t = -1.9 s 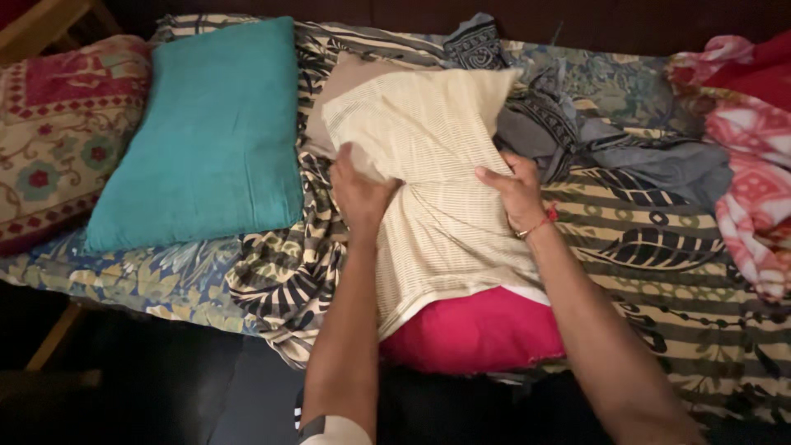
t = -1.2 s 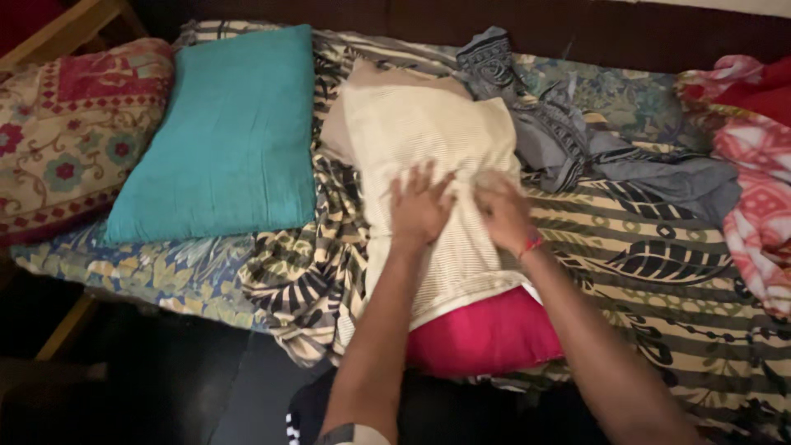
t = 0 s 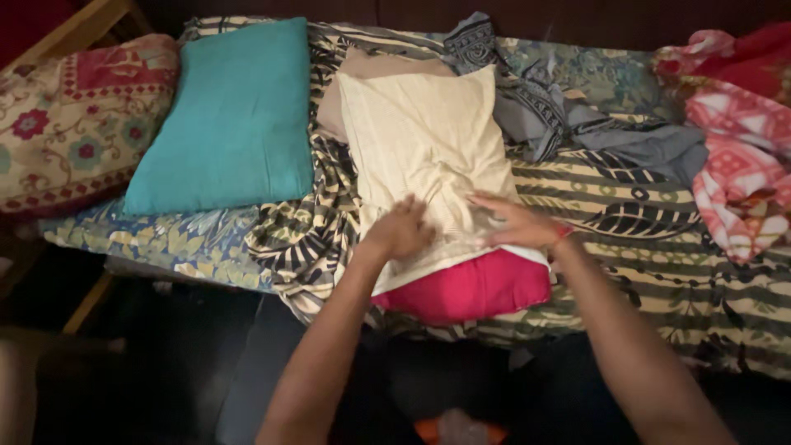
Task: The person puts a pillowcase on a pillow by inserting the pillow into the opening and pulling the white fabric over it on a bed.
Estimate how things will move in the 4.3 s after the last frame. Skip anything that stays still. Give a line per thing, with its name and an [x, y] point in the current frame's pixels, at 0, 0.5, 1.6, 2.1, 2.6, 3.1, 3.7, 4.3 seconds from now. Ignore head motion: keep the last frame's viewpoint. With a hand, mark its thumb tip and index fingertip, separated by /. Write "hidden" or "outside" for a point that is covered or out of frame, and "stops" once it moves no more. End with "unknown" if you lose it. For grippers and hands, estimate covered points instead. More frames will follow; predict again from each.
cream striped pillowcase: [430, 173] [426, 170] [430, 171] [431, 184] [439, 214] [441, 207] [466, 155] [424, 154]
bright pink pillow: [467, 287] [473, 286] [465, 270] [455, 299] hidden hidden hidden [427, 220]
left hand: [437, 230]/[422, 193] [406, 282]/[419, 239] [397, 252]/[387, 211] [366, 298]/[371, 280] [366, 251]/[359, 243] [408, 183]/[384, 181] [417, 157]/[412, 160] [337, 150]/[361, 167]
right hand: [481, 241]/[469, 200] [528, 246]/[515, 236] [503, 224]/[496, 193] [531, 274]/[520, 256] [534, 235]/[526, 224] [477, 182]/[476, 181] [485, 106]/[485, 84] [467, 141]/[465, 137]

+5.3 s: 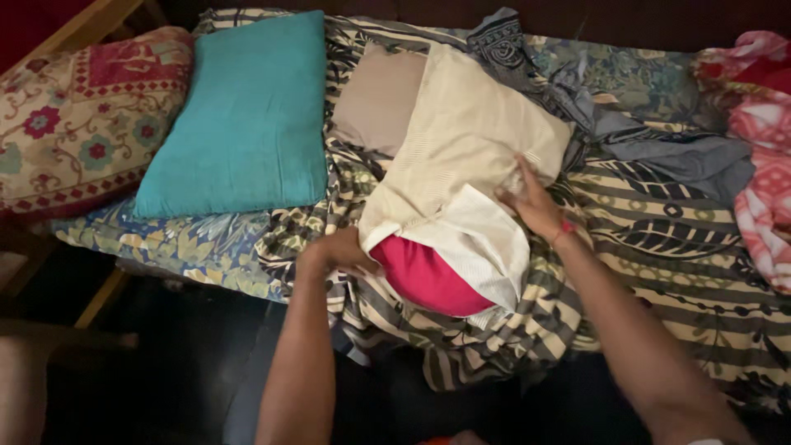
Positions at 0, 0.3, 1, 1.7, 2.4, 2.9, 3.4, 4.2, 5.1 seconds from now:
cream striped pillowcase: [467, 173] [464, 173] [451, 210] [474, 182] [477, 217] [473, 218] [436, 204] [432, 216] [448, 213]
left hand: [377, 274]/[374, 252] [406, 243]/[402, 204] [417, 208]/[390, 189] [441, 199]/[415, 200] [427, 222]/[389, 203] [439, 187]/[407, 170] [385, 196]/[362, 187] [386, 202]/[372, 185] [400, 196]/[370, 176]
right hand: [496, 188]/[516, 149] [479, 210]/[508, 157] [478, 193]/[516, 173] [513, 174]/[521, 156] [526, 196]/[539, 185] [510, 138]/[509, 120] [455, 125]/[460, 101] [436, 127]/[457, 108] [473, 112]/[498, 86]

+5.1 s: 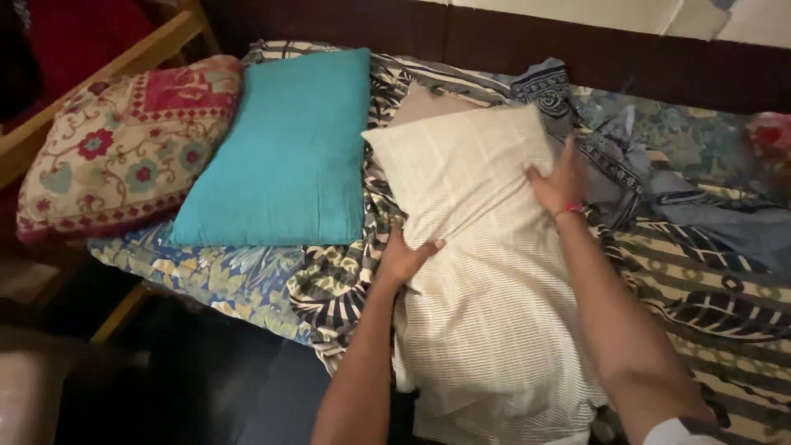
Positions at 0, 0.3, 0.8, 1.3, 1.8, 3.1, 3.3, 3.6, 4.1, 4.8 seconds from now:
cream striped pillowcase: [488, 266] [475, 258] [476, 266] [484, 291] [485, 285] [494, 277] [500, 241] [480, 279] [487, 277] [486, 282]
left hand: [438, 243]/[407, 217] [435, 241]/[417, 224] [432, 247]/[408, 226] [456, 314]/[397, 257] [453, 300]/[413, 261] [440, 204]/[445, 204] [422, 191]/[415, 173] [404, 243]/[395, 238] [453, 282]/[412, 237] [437, 320]/[431, 287]
right hand: [521, 161]/[551, 137] [444, 193]/[450, 153] [432, 217]/[441, 181] [524, 344]/[516, 311] [556, 299]/[565, 298] [547, 198]/[544, 190] [577, 173]/[573, 170] [559, 261]/[557, 249] [575, 284]/[565, 275] [557, 319]/[546, 294]

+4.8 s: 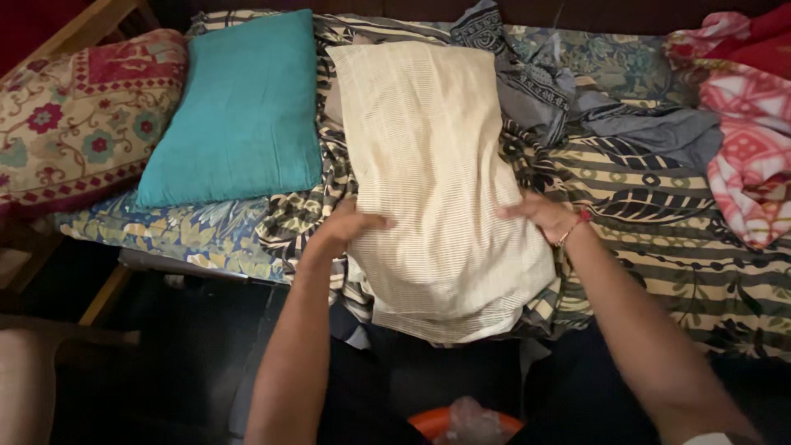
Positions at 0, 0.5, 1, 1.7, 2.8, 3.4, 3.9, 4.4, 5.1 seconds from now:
cream striped pillowcase: [435, 192] [437, 180] [436, 185] [443, 174] [446, 183] [447, 182] [443, 191] [440, 190] [438, 202]
left hand: [392, 224]/[388, 203] [385, 222]/[375, 199] [383, 182]/[354, 174] [400, 129]/[386, 127] [406, 104]/[383, 96] [404, 117]/[397, 114] [399, 112]/[376, 87] [409, 125]/[377, 97] [394, 145]/[365, 129]
right hand: [498, 215]/[491, 201] [515, 225]/[506, 205] [498, 181]/[500, 169] [481, 130]/[477, 121] [481, 104]/[481, 110] [480, 107]/[484, 109] [442, 120]/[443, 93] [417, 133]/[415, 110] [490, 128]/[481, 128]

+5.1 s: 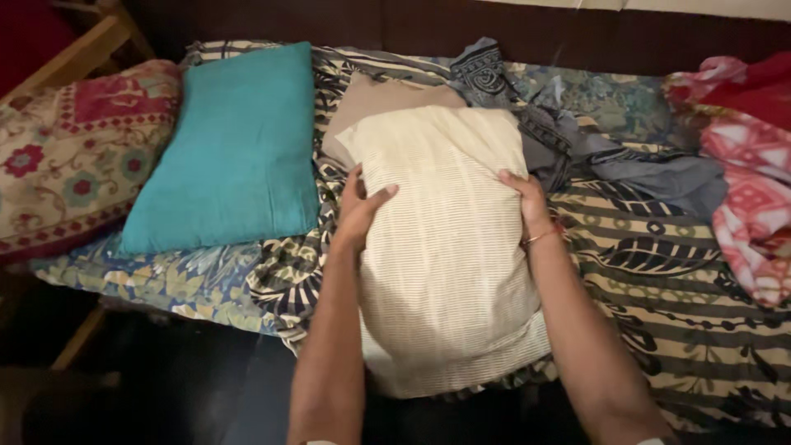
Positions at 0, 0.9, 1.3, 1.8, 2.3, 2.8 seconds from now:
cream striped pillowcase: [445, 247] [465, 246] [460, 262] [458, 264] [456, 268] [456, 257]
left hand: [401, 191]/[371, 170] [411, 199]/[403, 185] [407, 221]/[385, 225] [420, 223]/[397, 203] [425, 233]/[410, 212] [410, 255]/[392, 215]
right hand: [500, 174]/[490, 171] [532, 175]/[521, 178] [508, 218]/[507, 224] [486, 224]/[496, 204] [483, 222]/[490, 205] [509, 196]/[493, 171]

